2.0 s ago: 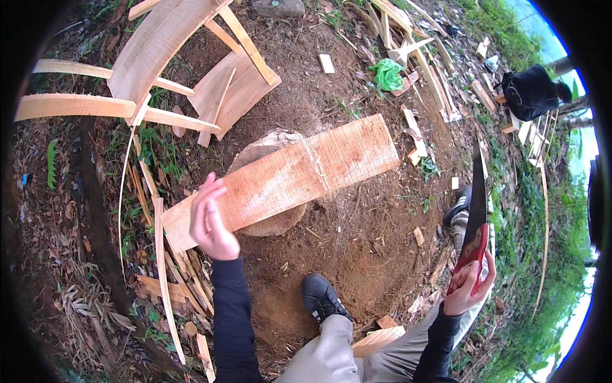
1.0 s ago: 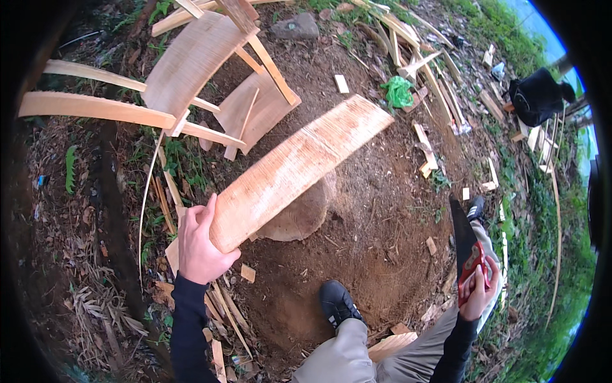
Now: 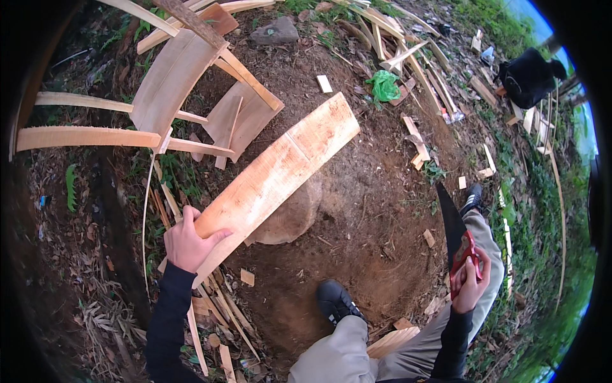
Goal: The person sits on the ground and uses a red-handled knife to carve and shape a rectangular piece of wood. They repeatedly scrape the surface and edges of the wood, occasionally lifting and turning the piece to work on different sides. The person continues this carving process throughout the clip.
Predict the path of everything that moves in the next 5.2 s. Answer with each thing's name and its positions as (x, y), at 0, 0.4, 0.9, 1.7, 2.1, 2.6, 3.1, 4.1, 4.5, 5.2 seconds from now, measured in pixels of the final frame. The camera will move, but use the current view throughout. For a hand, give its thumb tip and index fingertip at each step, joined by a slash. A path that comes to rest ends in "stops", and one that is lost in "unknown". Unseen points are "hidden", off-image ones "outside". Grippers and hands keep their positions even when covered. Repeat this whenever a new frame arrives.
long rectangular wooden plank: (268, 181) (277, 171) (286, 187) (282, 187) (283, 186) (283, 186) (282, 188) stops
red-handled hand saw: (458, 240) (456, 242) (455, 234) (433, 239) (472, 228) (348, 230) (347, 226) (345, 225) (341, 223) (343, 215)
left hand: (228, 233)/(194, 216) (223, 224)/(194, 219) (231, 212)/(212, 193) (307, 206)/(278, 163) (306, 195)/(274, 161) (299, 183)/(277, 156) (298, 181)/(279, 157) (298, 178)/(288, 155) stops
right hand: (471, 259)/(476, 248) (470, 260)/(474, 250) (466, 258)/(474, 251) (451, 257)/(446, 267) (458, 278)/(460, 273) (355, 274)/(364, 269) (352, 272)/(361, 271) (352, 267)/(358, 272) (351, 267)/(355, 273) (351, 269)/(362, 264)

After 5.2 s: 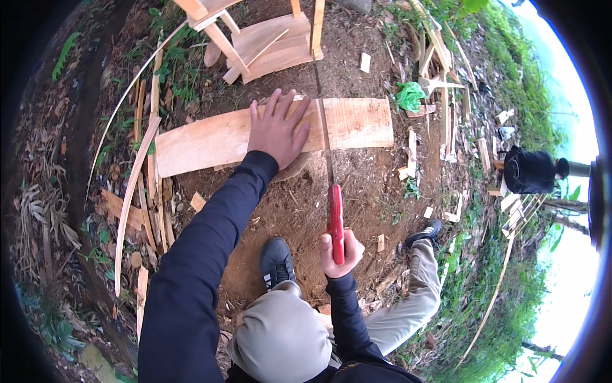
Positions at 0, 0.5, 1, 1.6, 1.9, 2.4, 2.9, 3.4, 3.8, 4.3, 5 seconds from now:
red-handled hand saw: (333, 180) (332, 179) (334, 183) (331, 188) (334, 187) (338, 187) (335, 189) (330, 185) (332, 195) (331, 190) (332, 197)
right hand: (318, 235)/(329, 235) (322, 227)/(328, 239) (329, 236)/(329, 236) (325, 236)/(327, 235) (329, 234)/(330, 240) (333, 236)/(332, 237) (329, 241)/(329, 242) (324, 236)/(324, 239) (326, 243)/(327, 241) stops

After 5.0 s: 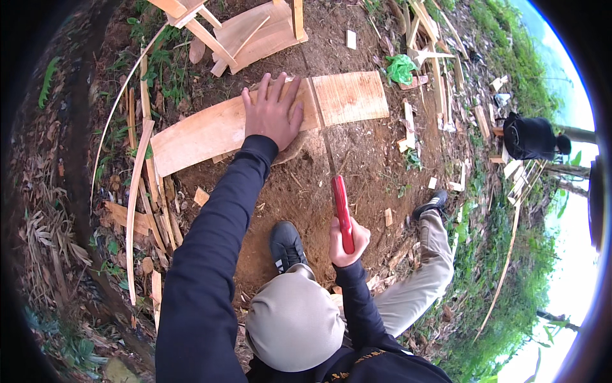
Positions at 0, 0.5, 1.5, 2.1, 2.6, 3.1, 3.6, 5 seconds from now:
red-handled hand saw: (334, 171) (333, 157) (331, 174) (330, 163) (330, 156) (334, 177) (333, 153) (333, 179)

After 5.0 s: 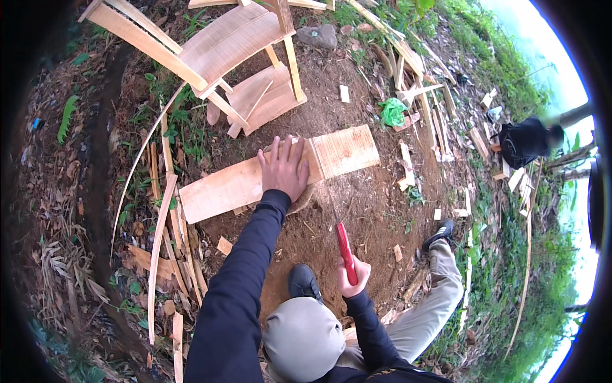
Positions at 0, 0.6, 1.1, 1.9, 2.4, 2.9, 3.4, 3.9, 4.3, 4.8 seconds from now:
red-handled hand saw: (338, 220) (338, 216) (335, 201) (338, 212) (338, 206) (337, 214) (336, 210) (333, 199) (334, 209) (336, 204)
right hand: (340, 258)/(338, 258) (340, 256)/(338, 255) (339, 249)/(338, 248) (341, 254)/(339, 253) (342, 253)/(340, 253) (340, 255)/(340, 254) (340, 254)/(339, 252) (339, 248)/(337, 247) (338, 252)/(336, 250) (339, 244)/(339, 243)

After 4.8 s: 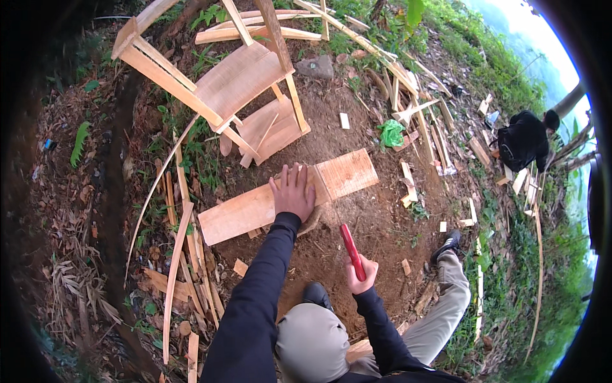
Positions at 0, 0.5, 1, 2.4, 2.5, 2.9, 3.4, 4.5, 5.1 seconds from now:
red-handled hand saw: (343, 225) (341, 221) (341, 222) (344, 235) (333, 210) (343, 226) (341, 219) (345, 222) (354, 261)
right hand: (348, 260)/(347, 259) (347, 261)/(346, 259) (347, 260)/(346, 259) (348, 271)/(347, 270) (343, 254)/(343, 253) (350, 264)/(348, 260) (349, 260)/(347, 259) (350, 262)/(350, 263) (358, 291)/(357, 290)

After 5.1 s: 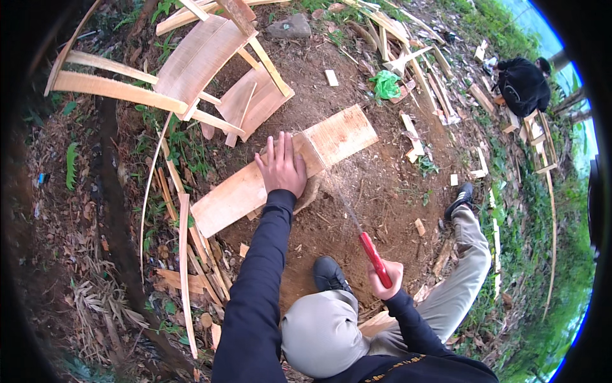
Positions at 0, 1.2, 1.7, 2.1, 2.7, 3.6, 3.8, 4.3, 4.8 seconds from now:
red-handled hand saw: (361, 231) (399, 211) (448, 192) (397, 194) (348, 198) (339, 189) (343, 195) (368, 238) (372, 256)
right hand: (369, 264)/(368, 263) (417, 279)/(417, 282) (468, 250)/(458, 257) (421, 248)/(414, 250) (358, 239)/(365, 244) (347, 230)/(353, 237) (352, 237)/(356, 241) (373, 277)/(375, 279) (380, 297)/(379, 294)

